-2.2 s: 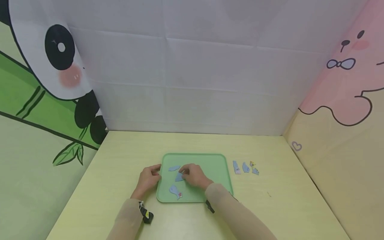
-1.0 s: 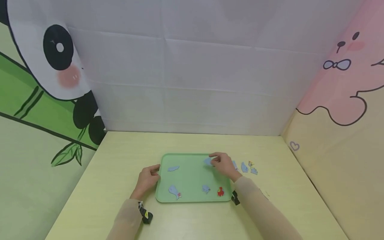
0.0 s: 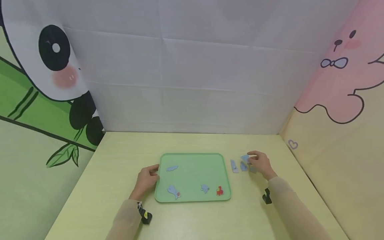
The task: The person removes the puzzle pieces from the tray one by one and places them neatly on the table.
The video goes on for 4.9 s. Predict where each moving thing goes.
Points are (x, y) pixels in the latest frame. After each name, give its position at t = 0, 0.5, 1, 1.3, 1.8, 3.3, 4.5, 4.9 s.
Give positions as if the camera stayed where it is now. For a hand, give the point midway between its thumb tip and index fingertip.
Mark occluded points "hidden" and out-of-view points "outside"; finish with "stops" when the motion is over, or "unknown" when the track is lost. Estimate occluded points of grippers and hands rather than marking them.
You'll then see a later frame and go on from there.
triangular blue puzzle piece: (245, 158) (256, 162) (261, 166) (260, 167) (260, 166) (258, 169) stops
right hand: (242, 156) (254, 160) (259, 165) (259, 167) (259, 167) (226, 155) (181, 160) (167, 165)

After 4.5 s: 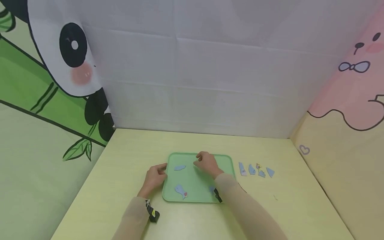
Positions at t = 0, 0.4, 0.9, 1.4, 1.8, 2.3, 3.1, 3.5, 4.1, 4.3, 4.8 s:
long narrow blue puzzle piece: (180, 167) (180, 167) (176, 169) (177, 169) (178, 169) (178, 168) (179, 164) (190, 160) (204, 158) (210, 158) (228, 160)
right hand: (190, 160) (177, 164) (171, 167) (172, 169) (172, 169) (172, 168) (176, 163) (185, 159) (199, 156) (204, 156) (222, 158)

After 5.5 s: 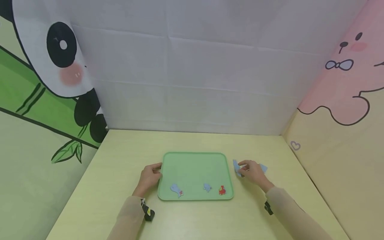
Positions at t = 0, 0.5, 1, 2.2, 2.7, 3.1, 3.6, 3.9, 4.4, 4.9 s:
long narrow blue puzzle piece: (238, 171) (240, 180) stops
blue puzzle piece with pink flower: (176, 190) (176, 190) (176, 190) (176, 190) (176, 190) (175, 188) (174, 188) (174, 188) (175, 188) (181, 183)
right hand: (233, 167) (235, 178) (235, 178) (189, 173) (174, 181) (170, 188) (170, 188) (171, 188) (172, 186) (176, 179)

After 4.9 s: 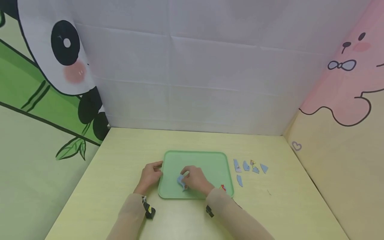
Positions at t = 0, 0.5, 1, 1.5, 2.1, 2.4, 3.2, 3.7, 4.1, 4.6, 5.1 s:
blue puzzle piece with pink flower: (182, 181) (188, 176) (199, 172) (212, 168) (233, 172) (242, 174) (249, 178) stops
right hand: (177, 177) (183, 171) (193, 167) (207, 164) (229, 167) (238, 170) (246, 176) (246, 177) (240, 174) (215, 178) (202, 184)

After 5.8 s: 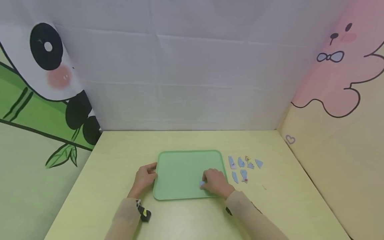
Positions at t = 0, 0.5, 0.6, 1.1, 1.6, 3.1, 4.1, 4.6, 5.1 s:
star-shaped blue puzzle piece: (202, 184) (202, 182) (203, 182) (204, 180) (210, 178) (254, 176) stops
right hand: (197, 184) (197, 183) (197, 182) (198, 179) (205, 174) (250, 173) (248, 173) (237, 170) (217, 176)

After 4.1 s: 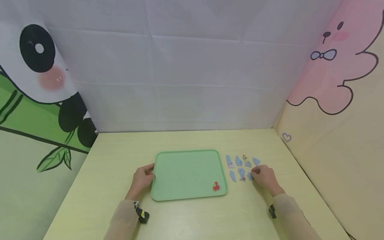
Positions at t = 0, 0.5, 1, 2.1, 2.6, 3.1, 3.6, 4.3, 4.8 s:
red crab puzzle piece: (216, 187) (216, 187) (216, 187) (216, 186) (215, 186) (215, 186) (223, 179) (246, 173) (258, 173)
right hand: (246, 172) (235, 170) (215, 176) (210, 186) (209, 186) (209, 183) (218, 175) (241, 169) (252, 169)

